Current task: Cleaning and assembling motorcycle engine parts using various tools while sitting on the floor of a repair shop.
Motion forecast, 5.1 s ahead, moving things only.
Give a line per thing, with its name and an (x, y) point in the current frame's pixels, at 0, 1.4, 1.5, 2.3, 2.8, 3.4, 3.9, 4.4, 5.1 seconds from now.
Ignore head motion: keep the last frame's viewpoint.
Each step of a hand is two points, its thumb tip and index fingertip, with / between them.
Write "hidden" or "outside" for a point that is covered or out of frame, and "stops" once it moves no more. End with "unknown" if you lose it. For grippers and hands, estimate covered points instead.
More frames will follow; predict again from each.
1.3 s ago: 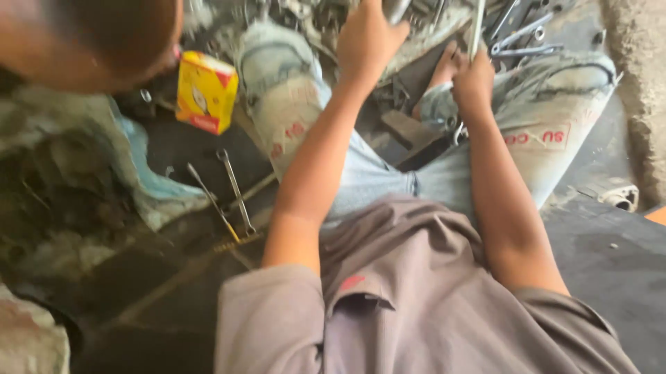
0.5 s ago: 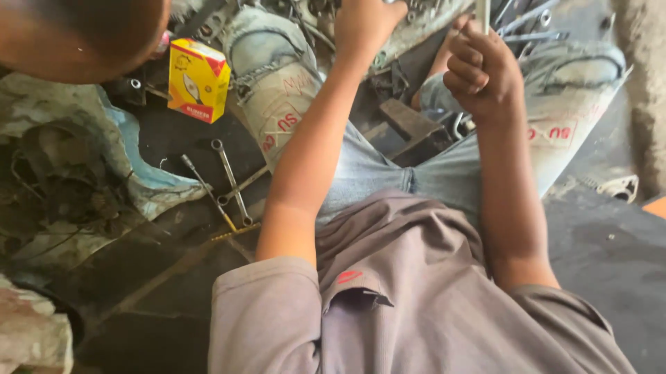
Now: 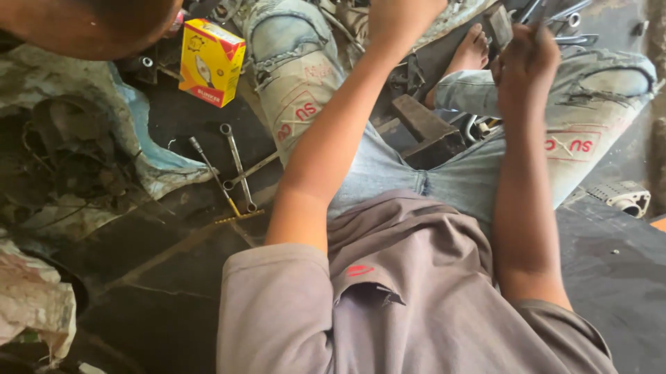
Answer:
cylindrical steel impact driver: hidden outside outside outside outside outside outside (434, 0) hidden
L-shaped steel socket wrench: (542, 19) outside outside (585, 15) (640, 21) (578, 19) outside outside (532, 3)
left hand: outside (434, 11)/outside outside (438, 4)/outside (442, 4)/outside outside outside outside outside
right hand: (531, 30)/(517, 40) (539, 58)/(546, 48) (562, 41)/(572, 21) (565, 33)/(557, 40) (575, 19)/(560, 31) (594, 20)/(574, 33) (567, 4)/(537, 36) outside/(550, 24) (514, 7)/(518, 5)

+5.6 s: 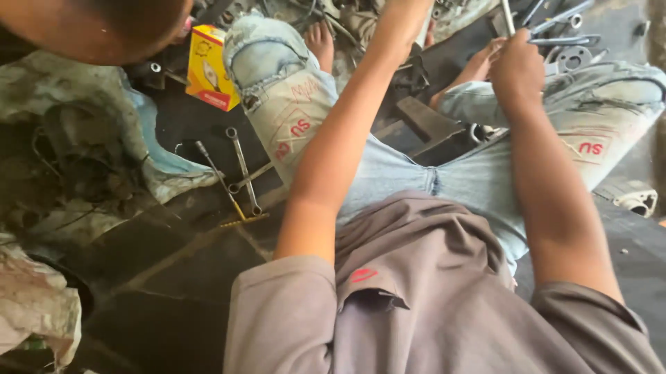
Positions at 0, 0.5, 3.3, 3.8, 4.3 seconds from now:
cylindrical steel impact driver: hidden outside (430, 19) (433, 27) (442, 45)
L-shaped steel socket wrench: (508, 18) outside (523, 10) hidden hidden
left hand: outside/(440, 12) (450, 8)/outside outside (474, 0)/(461, 1) (476, 5)/(471, 9)
right hand: (510, 49)/(521, 42) (525, 25)/(539, 12) (507, 24)/(513, 31) (571, 33)/(565, 31) (560, 49)/(557, 51)

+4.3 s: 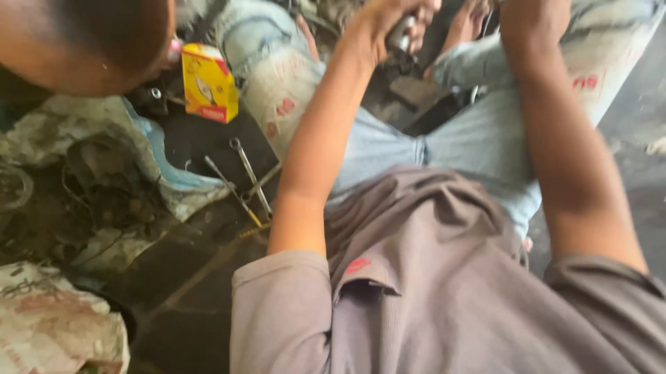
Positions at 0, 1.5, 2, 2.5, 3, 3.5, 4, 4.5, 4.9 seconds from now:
cylindrical steel impact driver: (402, 32) hidden outside outside outside outside outside outside outside
L-shaped steel socket wrench: hidden hidden outside outside (664, 87) outside outside outside outside
right hand: (527, 9)/(525, 11) outside (542, 10)/(542, 7) (500, 26)/outside (580, 58)/(584, 41) (474, 13)/(483, 4) (465, 16)/(467, 1) outside (501, 17)/(508, 9)

